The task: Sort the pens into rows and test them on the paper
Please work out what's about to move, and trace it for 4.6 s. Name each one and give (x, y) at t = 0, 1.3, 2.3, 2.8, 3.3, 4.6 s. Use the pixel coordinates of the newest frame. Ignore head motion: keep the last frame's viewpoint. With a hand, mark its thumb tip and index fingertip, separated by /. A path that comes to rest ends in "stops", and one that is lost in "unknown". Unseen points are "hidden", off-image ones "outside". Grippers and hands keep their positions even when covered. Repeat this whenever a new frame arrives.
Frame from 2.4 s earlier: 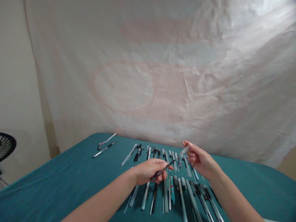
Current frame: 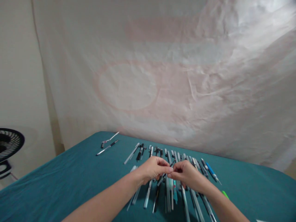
clear pen with black grip: (107, 148) (107, 148) (107, 148) (107, 148) (107, 148) (111, 140)
clear pen grip section: (173, 165) (130, 142) (128, 148) (127, 153) stops
left hand: (174, 170)/(170, 170) (134, 145)/(132, 143) (150, 147)/(151, 144) (168, 170)/(169, 161) (131, 146)/(130, 145) (116, 140)/(116, 139)
right hand: (168, 175)/(175, 179) (167, 171)/(170, 176) (171, 161)/(169, 158) (169, 161)/(168, 162) stops

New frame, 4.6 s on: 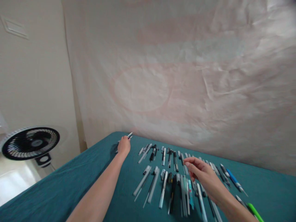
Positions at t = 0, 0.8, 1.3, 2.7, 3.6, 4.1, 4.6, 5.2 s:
clear pen with black grip: (128, 139) outside (176, 203) (135, 170) (157, 196) (180, 210) (179, 205) (179, 205)
left hand: (131, 139)/(131, 139) (181, 192)/(182, 202) (177, 192)/(178, 200) (143, 167)/(141, 172) (157, 165)/(162, 169) (162, 168)/(166, 166) (161, 170)/(164, 169) (161, 173)/(163, 170)
right hand: (187, 162)/(184, 163) (180, 181)/(174, 187) (178, 183)/(176, 195) (177, 184)/(172, 187) (170, 191)/(167, 201) (170, 196)/(164, 206) (173, 195)/(169, 207) (174, 190)/(171, 198)

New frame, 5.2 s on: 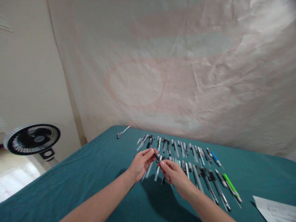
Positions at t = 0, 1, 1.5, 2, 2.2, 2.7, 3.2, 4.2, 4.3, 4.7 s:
clear pen with black grip: (160, 163) (159, 164) (159, 164) (159, 163) (160, 164) (159, 164) (158, 166) (159, 166) (160, 162) (153, 159)
thin black pen refill: hidden hidden hidden hidden hidden hidden (132, 145) (136, 151) (136, 152) (134, 157)
left hand: (153, 152)/(155, 151) (135, 154)/(135, 156) (137, 158)/(134, 158) (137, 158)/(135, 158) (146, 154)/(145, 155) (153, 154)/(154, 155) (131, 134)/(132, 134) (143, 149)/(144, 150) (147, 150)/(149, 153) (145, 144)/(148, 146)

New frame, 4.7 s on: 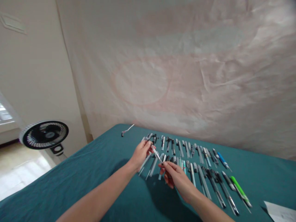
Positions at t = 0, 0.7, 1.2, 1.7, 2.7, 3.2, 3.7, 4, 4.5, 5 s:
clear pen with black grip: (158, 157) (136, 153) (132, 162) (138, 156) stops
thin black pen refill: (138, 155) (135, 162) stops
blue pen barrel: (222, 160) (222, 160) (222, 160) (222, 160) (222, 160) (225, 155) (225, 145) (196, 157) (197, 165) (195, 162)
left hand: (150, 142)/(153, 145) (141, 152)/(139, 153) (140, 153)/(139, 154) (167, 156)/(167, 161) (210, 180)/(205, 184) (209, 181)/(205, 185) (207, 175)/(211, 174) (198, 161)/(199, 158) (199, 164)/(200, 163) (198, 163)/(199, 162)
right hand: (165, 163)/(160, 167) (164, 163)/(159, 171) (164, 163)/(160, 171) (167, 160)/(165, 168) (224, 153)/(226, 152) (226, 158)/(227, 157) (226, 149)/(223, 148) (203, 165)/(198, 161) (225, 157)/(225, 158) (234, 161)/(237, 164)

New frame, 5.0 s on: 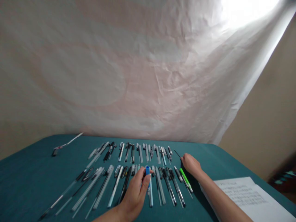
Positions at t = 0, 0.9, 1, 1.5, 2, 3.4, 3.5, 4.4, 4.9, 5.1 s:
short thin ink refill: (178, 155) (147, 151) (146, 153) (143, 163) (146, 163) (145, 164) (146, 164) (151, 165) (150, 166) (150, 167)
left hand: (150, 177)/(152, 174) (147, 176)/(151, 177) (147, 177)/(151, 177) (148, 177)/(153, 175) (149, 177)/(154, 174) (149, 178)/(154, 176) (149, 178)/(154, 177) (151, 181)/(153, 184) stops
right hand: (182, 158)/(184, 160) (149, 157)/(149, 159) (149, 159)/(149, 163) (155, 156)/(152, 160) (174, 153)/(172, 151) (178, 155)/(178, 156) (179, 156)/(179, 158) (161, 150)/(158, 152) (156, 157)/(155, 159) (157, 161)/(156, 163)

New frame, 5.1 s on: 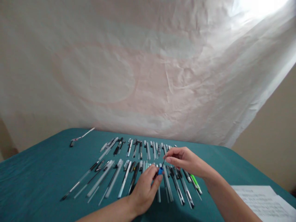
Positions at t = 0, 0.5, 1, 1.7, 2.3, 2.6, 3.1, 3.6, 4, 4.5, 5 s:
gray pen grip with silver tip: hidden (178, 148) (183, 151) (174, 143) (164, 156) (164, 158) (165, 159) (167, 160) (169, 160) stops
left hand: (161, 176)/(162, 180) (162, 176)/(164, 179) (162, 177)/(163, 180) (162, 177)/(163, 180) (161, 177)/(164, 175) (161, 177)/(164, 176) (161, 176)/(164, 177) (161, 176)/(163, 180) (161, 175)/(163, 177) (161, 176)/(163, 176) (161, 176)/(163, 173)
right hand: (168, 158)/(166, 160) (184, 150)/(179, 147) (188, 154)/(184, 153) (174, 148)/(171, 143) (165, 163)/(163, 161) (165, 166)/(163, 165) (164, 167)/(164, 165) (166, 167)/(163, 166) (169, 166)/(164, 162) (171, 164)/(167, 163) (170, 164)/(166, 163)

